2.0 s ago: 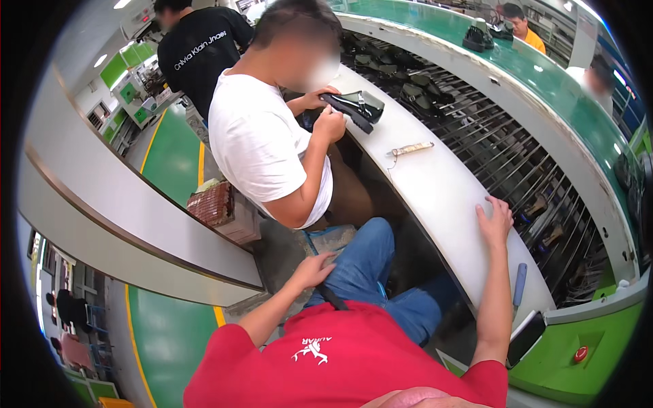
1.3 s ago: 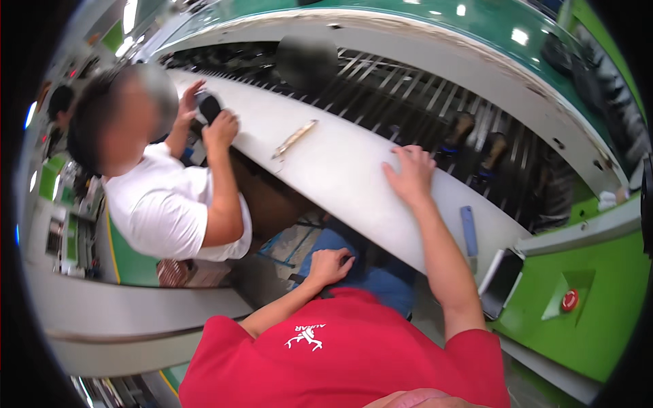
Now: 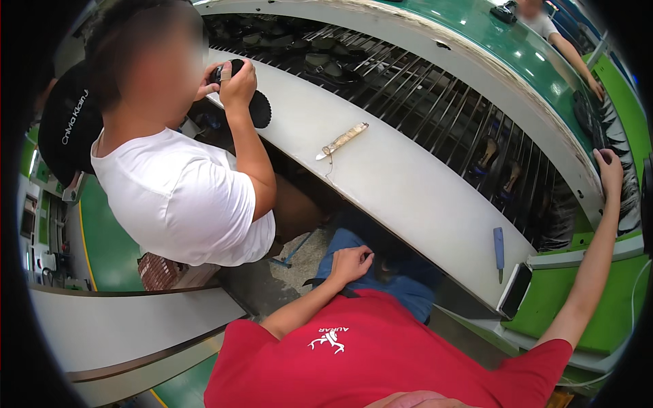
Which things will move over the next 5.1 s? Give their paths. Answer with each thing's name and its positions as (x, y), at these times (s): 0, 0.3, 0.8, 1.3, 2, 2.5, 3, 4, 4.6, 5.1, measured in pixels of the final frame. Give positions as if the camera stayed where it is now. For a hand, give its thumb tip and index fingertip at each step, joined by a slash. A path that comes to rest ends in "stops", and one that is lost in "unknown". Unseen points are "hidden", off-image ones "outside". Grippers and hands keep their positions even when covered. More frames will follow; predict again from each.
black rubber sole: (587, 117) (587, 117) (590, 123) (577, 181) (484, 202) (457, 244) (489, 225) (431, 208) (428, 206) (448, 204)
glossy black shoe upper on green last: (511, 181) (511, 181) (511, 181) (511, 181) (511, 181) (511, 181) (511, 181) (501, 168) (511, 210) (500, 230)
left hand: (372, 256)/(369, 254) (380, 255)/(377, 251) (376, 256)/(373, 253) (460, 269)/(467, 221) (480, 205)/(491, 176) (455, 253)/(452, 247) (509, 196)/(507, 182) (433, 164)/(427, 162) (428, 155)/(427, 155) (462, 156)/(464, 155)
right hand: (598, 150)/(602, 148) (624, 148)/(625, 151) (602, 154)/(604, 152) (572, 202)/(584, 198) (489, 211)/(502, 200) (460, 262)/(467, 253) (520, 207)/(520, 200) (477, 175)/(506, 165) (514, 220)/(502, 209) (477, 256)/(495, 232)

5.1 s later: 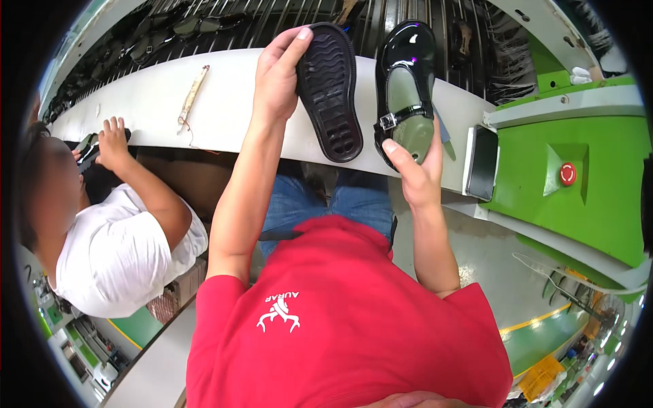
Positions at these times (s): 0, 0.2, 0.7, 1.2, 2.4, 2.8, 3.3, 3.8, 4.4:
black rubber sole: (330, 92) (330, 94) (318, 87) (310, 92) (320, 75) (318, 76) (322, 84) (381, 77) (379, 82)
glossy black shoe upper on green last: (406, 97) (402, 101) (367, 133) (371, 129) (344, 141) (342, 142) (346, 146) (417, 113) (417, 112)
left hand: (304, 31)/(315, 28) (280, 23)/(322, 27) (250, 35)/(332, 33) (281, 42)/(323, 31) (357, 108)/(330, 50) (355, 107)/(328, 51) (352, 107)/(337, 57) (361, 119)/(346, 71) (362, 117)/(354, 87)
right hand: (387, 143)/(410, 99) (383, 163)/(414, 105) (361, 202)/(390, 134) (352, 195)/(389, 129) (346, 216)/(369, 148) (344, 215)/(369, 146) (348, 212)/(375, 146) (415, 179)/(411, 130) (422, 172)/(414, 125)

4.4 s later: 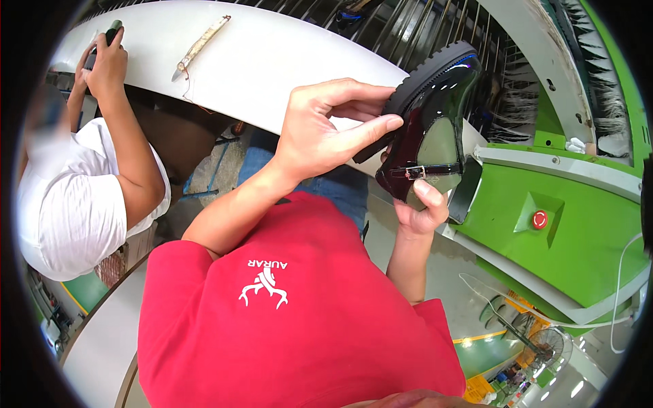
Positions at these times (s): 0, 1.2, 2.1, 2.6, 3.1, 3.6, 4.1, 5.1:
black rubber sole: (410, 94) (321, 129) (367, 94) (334, 126) (416, 110) (398, 85) (395, 92) (416, 95)
glossy black shoe upper on green last: (434, 133) (299, 179) (336, 132) (362, 125) (382, 96) (352, 67) (355, 64) (377, 85)
left hand: (390, 123)/(393, 93) (259, 108)/(286, 99) (332, 69)/(307, 46) (360, 65)/(362, 53) (399, 141)/(398, 27) (369, 67)/(363, 31) (379, 52)/(363, 23) (388, 105)/(386, 53)
right hand: (419, 186)/(421, 141) (317, 175)/(335, 123) (322, 228)/(368, 167) (362, 183)/(399, 151) (375, 108)/(397, 53) (448, 44)/(383, 19) (448, 38)/(396, 27) (450, 78)/(404, 50)

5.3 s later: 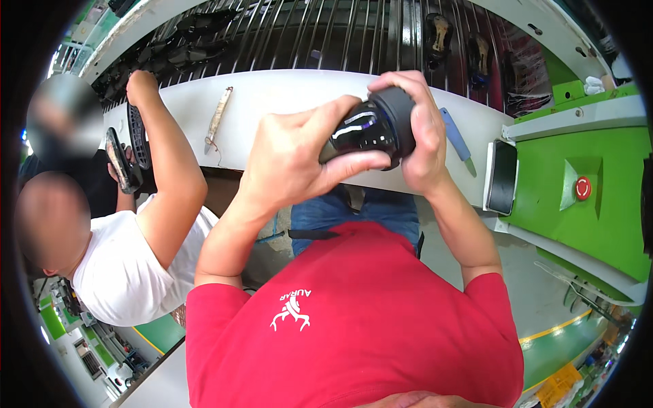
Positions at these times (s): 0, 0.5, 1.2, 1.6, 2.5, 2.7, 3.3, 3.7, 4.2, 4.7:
black rubber sole: (400, 122) (426, 200) (423, 121) (373, 172) (337, 163) (337, 162) (346, 163) (380, 157) (389, 143) (347, 144)
glossy black shoe upper on green last: (359, 133) (396, 212) (380, 134) (322, 158) (326, 138) (325, 139) (331, 142) (366, 139) (373, 127) (355, 120)
left hand: (373, 163)/(357, 104) (401, 230)/(380, 167) (386, 169)/(366, 103) (341, 185)/(319, 109) (331, 198)/(290, 114) (333, 194)/(289, 112) (332, 181)/(297, 121) (355, 160)/(357, 109) (358, 165)/(360, 114) (337, 147)/(323, 101)
right hand: (419, 111)/(380, 85) (445, 246)/(411, 168) (418, 121)/(402, 88) (347, 197)/(354, 137) (353, 161)/(337, 149) (350, 159)/(341, 151) (353, 161)/(350, 122) (365, 169)/(370, 126) (369, 180)/(424, 98) (371, 161)/(391, 96)

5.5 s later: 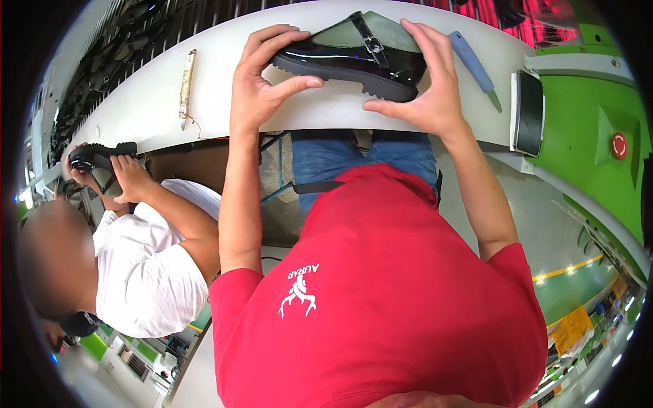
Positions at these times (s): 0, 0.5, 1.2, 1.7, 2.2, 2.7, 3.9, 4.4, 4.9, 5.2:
glossy black shoe upper on green last: (352, 49) (353, 52) (357, 49) outside hidden hidden hidden hidden hidden hidden
black rubber sole: hidden hidden hidden hidden hidden hidden hidden (333, 16) (340, 62) (382, 55)
glossy black shoe upper on green last: outside outside outside outside outside outside (418, 33) (422, 27) stops
left hand: (317, 82)/(303, 36) (326, 87)/(306, 46) (313, 97)/(241, 47) unknown
right hand: (369, 104)/(403, 22) (374, 102)/(400, 23) (384, 98)/(407, 31) (350, 92)/outside (400, 29)/outside outside (418, 60)/(448, 31) (424, 53)/(453, 26) (420, 38)/(453, 6) (386, 9)/outside

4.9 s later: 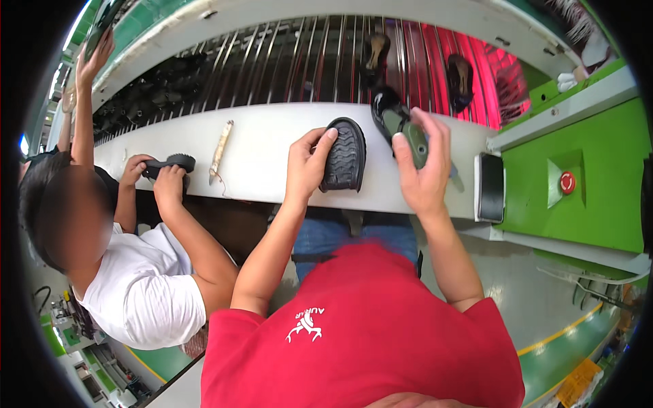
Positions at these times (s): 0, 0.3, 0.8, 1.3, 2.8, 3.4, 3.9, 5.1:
black rubber sole: (342, 155) (361, 153) (373, 182) (353, 149) (324, 144) (330, 131) (336, 131) (329, 142)
glossy black shoe upper on green last: (400, 128) (399, 131) (398, 139) (396, 147) (370, 179) (354, 187) (355, 186) (365, 172)
left hand: (332, 133)/(333, 133) (349, 112)/(337, 87) (367, 123)/(371, 108) (332, 102)/(334, 100) (330, 141)/(321, 103) (358, 162)/(327, 110) (357, 159)/(332, 112) (366, 158)/(343, 108)
right hand: (396, 138)/(419, 112) (369, 123)/(394, 100) (417, 120)/(397, 120) (373, 82)/(365, 66) (368, 232)/(402, 181) (360, 244)/(391, 191) (360, 242)/(390, 188) (382, 229)/(405, 171)

